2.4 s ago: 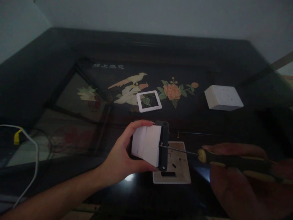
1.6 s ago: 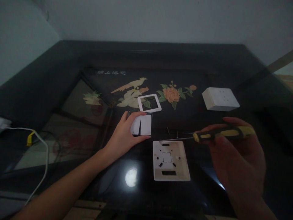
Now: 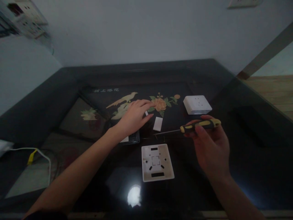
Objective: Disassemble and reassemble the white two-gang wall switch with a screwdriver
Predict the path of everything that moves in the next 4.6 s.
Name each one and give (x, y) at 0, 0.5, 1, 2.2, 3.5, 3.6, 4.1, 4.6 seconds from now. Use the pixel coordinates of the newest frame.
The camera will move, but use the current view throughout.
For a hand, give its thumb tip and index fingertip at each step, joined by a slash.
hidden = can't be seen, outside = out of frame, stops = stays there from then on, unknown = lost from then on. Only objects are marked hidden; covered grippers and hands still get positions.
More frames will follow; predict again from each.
yellow and black screwdriver: (192, 128) (90, 115) (62, 116) (115, 133) (128, 133) (128, 132) (132, 145) (136, 146)
dark gray switch body: (131, 136) (131, 136) (129, 134) (168, 147) (167, 148) (169, 146) (175, 143) (177, 140)
white rocker cover: (125, 139) (125, 139) (124, 134) (163, 147) (162, 147) (164, 145) (169, 142) (172, 140)
left hand: (152, 116)/(157, 107) (114, 108)/(107, 84) (66, 112)/(48, 109) (120, 133)/(103, 124) (127, 129)/(121, 126) (127, 127)/(121, 124) (134, 147)/(139, 137) (138, 151)/(144, 141)
right hand: (194, 125)/(202, 118) (113, 117)/(106, 96) (131, 146)/(121, 125) (162, 159)/(160, 131) (163, 156)/(158, 140) (164, 155)/(160, 134) (170, 156)/(167, 128) (173, 137)/(178, 122)

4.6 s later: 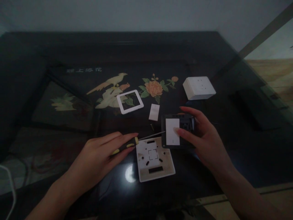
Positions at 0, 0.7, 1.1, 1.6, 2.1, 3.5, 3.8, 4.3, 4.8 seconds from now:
yellow and black screwdriver: (128, 145) (131, 146) (131, 146) (132, 144) (125, 130) (99, 144) stops
dark gray switch body: (179, 131) (181, 133) (182, 135) (184, 136) (189, 128) (145, 152) (147, 151) (144, 149) (140, 137)
white rocker cover: (173, 132) (175, 136) (178, 137) (180, 139) (188, 129) (136, 159) (139, 154) (144, 146) (167, 113)
left hand: (132, 149)/(139, 135) (135, 153)/(138, 140) (135, 148)/(138, 142) (138, 147)/(141, 144) (130, 132)/(130, 128) (146, 185)/(133, 127) (146, 192)/(135, 124) (146, 165)/(141, 122) (141, 152)/(133, 117)
right hand: (175, 129)/(180, 109) (179, 128)/(183, 109) (176, 131)/(183, 110) (177, 134)/(184, 116) (186, 120)/(194, 105) (140, 180)/(139, 132) (139, 170)/(142, 130) (147, 158)/(151, 121) (165, 120)/(166, 105)

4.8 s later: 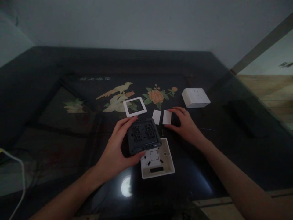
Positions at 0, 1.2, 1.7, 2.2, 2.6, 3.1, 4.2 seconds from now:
dark gray switch body: (144, 136) (153, 146) (149, 146) (129, 141) (126, 142) (126, 138) (143, 180)
white open mounting box: (157, 159) (157, 159) (157, 159) (157, 159) (157, 159) (157, 157) (150, 148)
left hand: (144, 149)/(139, 118) (152, 170)/(139, 124) (150, 174)/(139, 122) (111, 140)/(130, 111) (107, 130)/(133, 115) (108, 124)/(134, 112) (132, 139)/(155, 148)
right hand: (166, 124)/(167, 111) (163, 163)/(162, 133) (170, 158)/(165, 126) (171, 130)/(168, 124) (170, 132)/(167, 129) (168, 177)/(151, 144) (155, 162)/(150, 147)

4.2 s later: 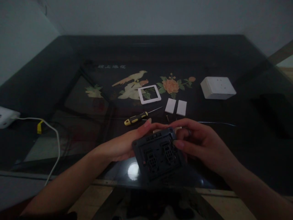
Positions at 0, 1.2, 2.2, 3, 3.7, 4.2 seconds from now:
dark gray switch body: (159, 156) (171, 141) (168, 143) stops
white open mounting box: (167, 129) hidden (168, 144) stops
left hand: (151, 117)/(172, 131) (167, 162)/(169, 122) (158, 156)/(166, 125) stops
right hand: (171, 142)/(166, 130) (181, 163)/(177, 131) (180, 159)/(172, 132) (182, 158)/(174, 129) (180, 155)/(173, 129) (180, 156)/(173, 129)

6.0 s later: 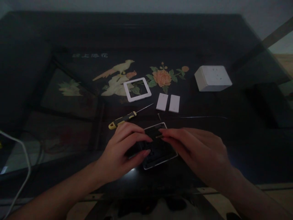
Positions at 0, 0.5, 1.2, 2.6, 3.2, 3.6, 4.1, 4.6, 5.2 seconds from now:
dark gray switch body: (157, 147) (154, 149) (157, 145) (157, 140) stops
white open mounting box: (158, 148) (156, 150) (159, 147) (157, 140) stops
small metal screw: (159, 136) (151, 150) (174, 133) (175, 134) (174, 136) (173, 137) (172, 138) (172, 137) (173, 134)
left hand: (146, 147)/(150, 142) (146, 148)/(148, 153) (152, 163)/(153, 128) (150, 160)/(150, 126) (147, 156)/(152, 127) (147, 156)/(153, 126) (147, 156)/(153, 129) (146, 155)/(151, 125) (155, 158)/(153, 123)
right hand: (165, 141)/(160, 141) (154, 153)/(151, 148) (174, 129)/(174, 129) (178, 134)/(176, 134) (176, 137)/(174, 137) (175, 140)/(172, 137) (174, 140)/(171, 140) (175, 139)/(173, 140) (176, 133)/(176, 135)

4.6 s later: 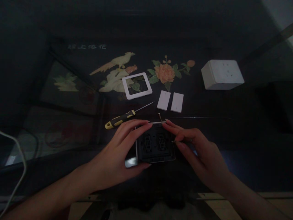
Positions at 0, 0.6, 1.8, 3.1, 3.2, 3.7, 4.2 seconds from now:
white open mounting box: (155, 144) (155, 145) (155, 145) (156, 151) (156, 150) (155, 146) (155, 144)
small metal screw: (174, 141) (175, 138) (174, 140) (196, 134) (187, 132) (174, 141) (174, 141)
left hand: (144, 158)/(150, 126) (154, 161)/(153, 124) (155, 160)/(158, 130) (153, 155)/(152, 122) (153, 154)/(152, 122) (153, 155)/(153, 125) (157, 161)/(154, 125)
right hand: (176, 143)/(174, 144) (177, 136)/(178, 139) (178, 137)/(176, 140) (196, 132)/(194, 134) (188, 129)/(187, 132) (176, 136)/(176, 141) (176, 138)/(176, 141)

